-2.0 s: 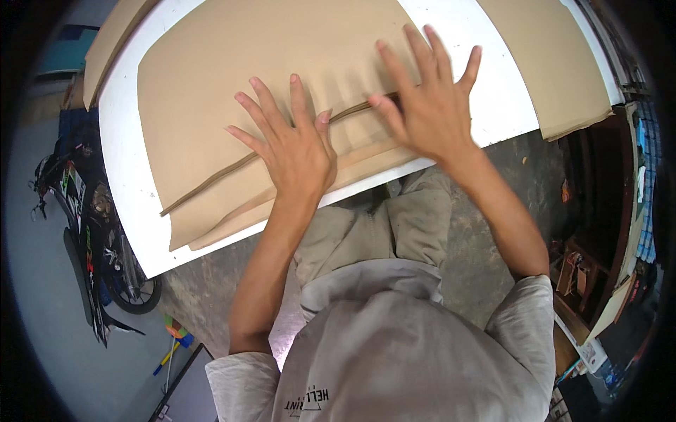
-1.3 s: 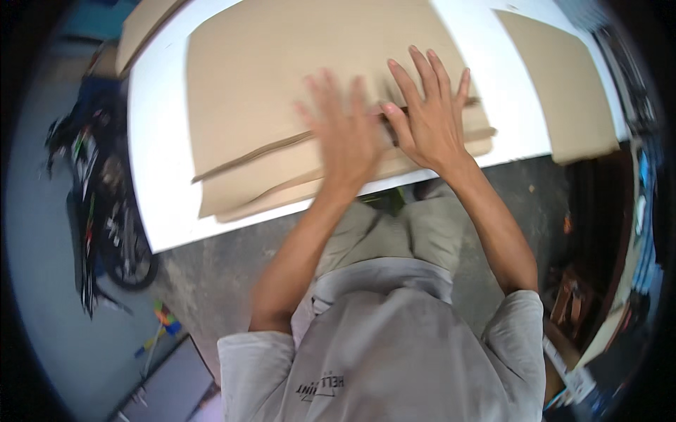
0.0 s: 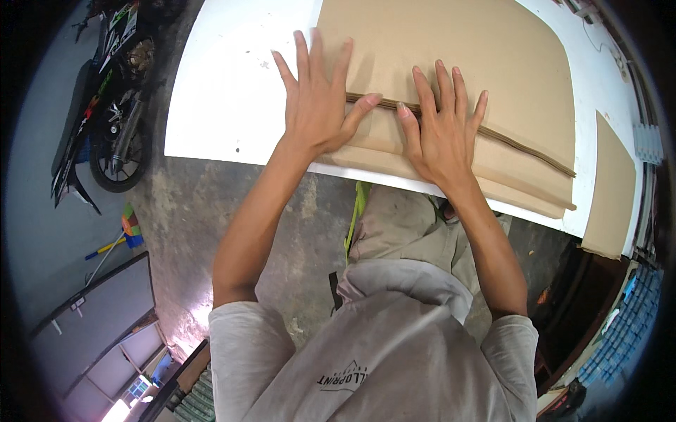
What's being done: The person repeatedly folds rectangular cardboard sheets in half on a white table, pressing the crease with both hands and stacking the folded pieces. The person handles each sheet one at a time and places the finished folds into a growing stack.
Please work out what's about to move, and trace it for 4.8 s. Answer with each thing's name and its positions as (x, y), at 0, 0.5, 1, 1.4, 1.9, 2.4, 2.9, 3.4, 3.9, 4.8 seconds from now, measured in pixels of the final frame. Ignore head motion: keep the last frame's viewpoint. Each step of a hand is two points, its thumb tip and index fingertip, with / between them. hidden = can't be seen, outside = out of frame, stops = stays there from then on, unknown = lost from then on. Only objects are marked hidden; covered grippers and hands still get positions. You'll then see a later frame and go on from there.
bundle of brown cardboard sheets with folded edges: (449, 69) (459, 71) (478, 85) (485, 71) (481, 77) (481, 77) (477, 80) (475, 79) (490, 81) (521, 94)
left hand: (376, 101)/(356, 45) (397, 160)/(394, 111) (397, 160)/(392, 156) (400, 136)/(395, 128) (433, 182)/(437, 164) (432, 179)/(439, 175) (438, 156)/(448, 88) (456, 148)/(478, 99) (462, 129)/(467, 88) (506, 209)/(515, 196)
right hand: (403, 110)/(417, 72) (482, 154)/(474, 141) (477, 185)/(476, 179) (481, 162)/(485, 155) (478, 193)/(480, 181) (481, 196)/(481, 183) (484, 171)/(500, 147) (481, 132)/(503, 100) (511, 138)/(532, 110) (535, 221)/(541, 212)

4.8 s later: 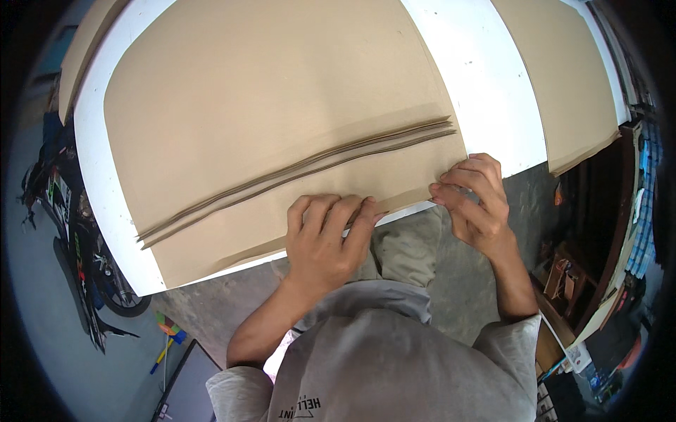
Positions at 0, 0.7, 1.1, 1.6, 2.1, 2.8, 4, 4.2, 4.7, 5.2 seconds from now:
bundle of brown cardboard sheets with folded edges: (269, 95) (274, 101) (265, 96) (225, 111) (233, 115) (206, 125) (232, 133) (229, 131) (289, 98) (539, 58)
left hand: (375, 220)/(372, 204) (387, 184)/(359, 122) (410, 169)/(370, 80) (225, 226)/(182, 197) (227, 207)/(188, 179) (181, 215)/(153, 198) (240, 249)/(232, 247) (222, 257)/(215, 259) (290, 266)/(291, 261) (306, 252)/(278, 224)
right hand: (440, 200)/(437, 190) (432, 166)/(467, 135) (400, 116)/(436, 54) (402, 101)/(413, 49) (417, 98)/(421, 57) (197, 200)/(189, 161) (309, 235)/(313, 218) (353, 223)/(370, 209) (306, 211)/(331, 181) (569, 122)/(569, 111)

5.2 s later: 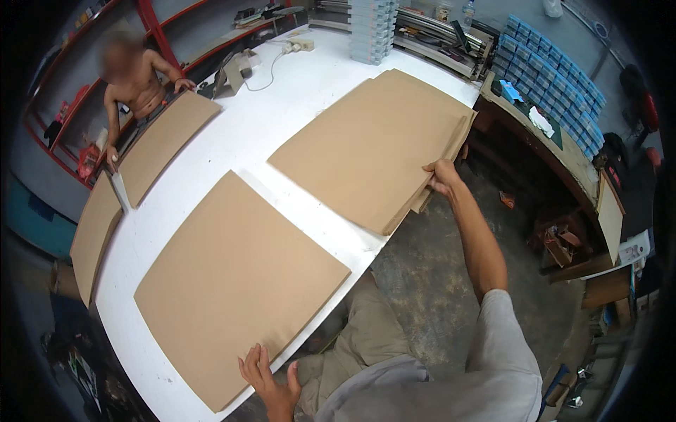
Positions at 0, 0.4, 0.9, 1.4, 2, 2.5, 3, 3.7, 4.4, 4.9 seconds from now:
bundle of brown cardboard sheets with folded edges: (378, 146) (391, 136) (388, 129) stops
brown cardboard sheet: (235, 280) (235, 280) (235, 280) (235, 280) (235, 280) (239, 294) (236, 293) (239, 294) (241, 292) (239, 287)
left hand: (292, 365)/(262, 347) (281, 361)/(257, 346) (278, 372)/(262, 360) (276, 362)/(266, 354) (276, 362)/(269, 358) (263, 347)/(236, 327) (261, 347)/(233, 328) (230, 340)/(212, 322) (246, 314)/(220, 306) (243, 341)/(229, 332)
right hand: (422, 163)/(422, 154) (446, 147)/(453, 145) (382, 204)/(381, 190) (314, 321)/(303, 317) (316, 319)/(306, 317) (295, 311)/(275, 298) (257, 330)/(238, 305) (258, 327)/(239, 305) (264, 319)/(239, 304) (257, 324)/(240, 304)

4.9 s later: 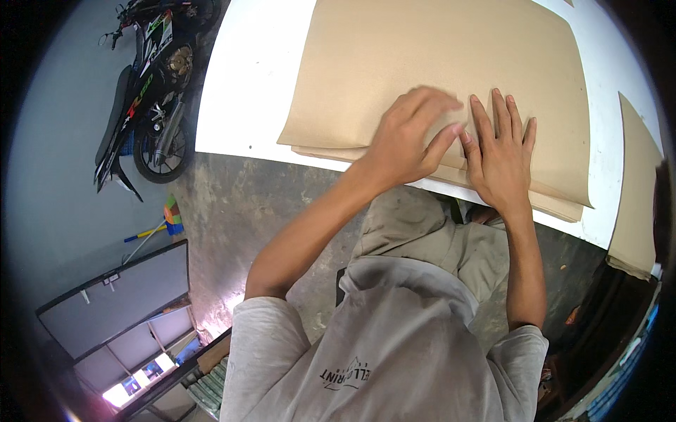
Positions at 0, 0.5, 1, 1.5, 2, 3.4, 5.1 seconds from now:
brown cardboard sheet: (454, 79) (447, 87) (451, 88) (449, 89) (449, 83) (508, 93) (634, 189)
left hand: (454, 133)/(451, 107) (379, 155)/(380, 152) (381, 142)/(368, 103) (458, 116)/(432, 78) (338, 91)/(311, 62) (431, 201)/(441, 200) (299, 162)/(292, 127)
right hand: (469, 134)/(476, 99) (471, 136)/(479, 101) (473, 135)/(480, 100) (465, 121)/(480, 93) (454, 118)/(474, 87) (516, 193)/(521, 181) (554, 223)/(568, 214)

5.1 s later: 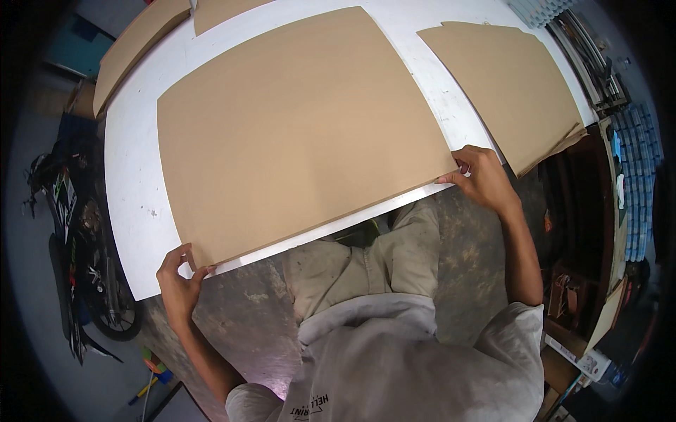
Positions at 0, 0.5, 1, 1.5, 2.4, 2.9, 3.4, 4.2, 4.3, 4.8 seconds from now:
brown cardboard sheet: (296, 132) (291, 131) (283, 135) (283, 137) (279, 127) (293, 119) (291, 117) (277, 127) (279, 127) (282, 129)
left hand: (209, 271)/(188, 246) (211, 265)/(192, 240) (301, 231)/(293, 216) (296, 223)/(296, 218) (300, 194)/(292, 158) unknown
right hand: (444, 180)/(454, 161) (391, 192)/(375, 173) (374, 205)/(353, 191) (368, 199)/(356, 192) (344, 183)/(337, 164) (307, 176)/(299, 133) (415, 111)/(407, 82) (330, 168)/(325, 129) stops

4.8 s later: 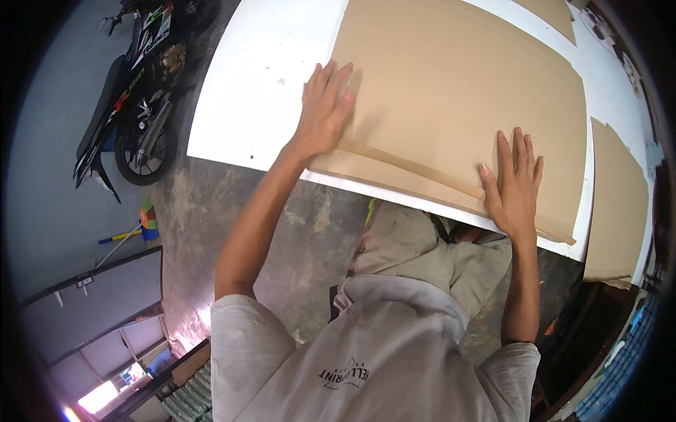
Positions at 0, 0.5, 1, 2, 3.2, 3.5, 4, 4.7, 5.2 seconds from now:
brown cardboard sheet: (465, 105) (463, 107) (499, 79) (626, 196) (613, 195) (612, 193) (617, 213) (624, 210) (624, 210)
left hand: (356, 94)/(347, 66) (339, 139)/(334, 138) (371, 58)/(368, 56) (364, 143)/(362, 129) (362, 137)/(357, 128) (363, 138)/(358, 128) (384, 155)/(376, 137) (430, 201)/(438, 185) (436, 206)/(442, 195)
right hand: (484, 167)/(503, 135) (478, 188)/(486, 175) (558, 195)/(563, 183) (605, 262)/(606, 251) (610, 254)/(613, 258) (610, 257)/(610, 261) (620, 267)/(624, 271) (489, 220)/(493, 209) (488, 221)/(491, 209)

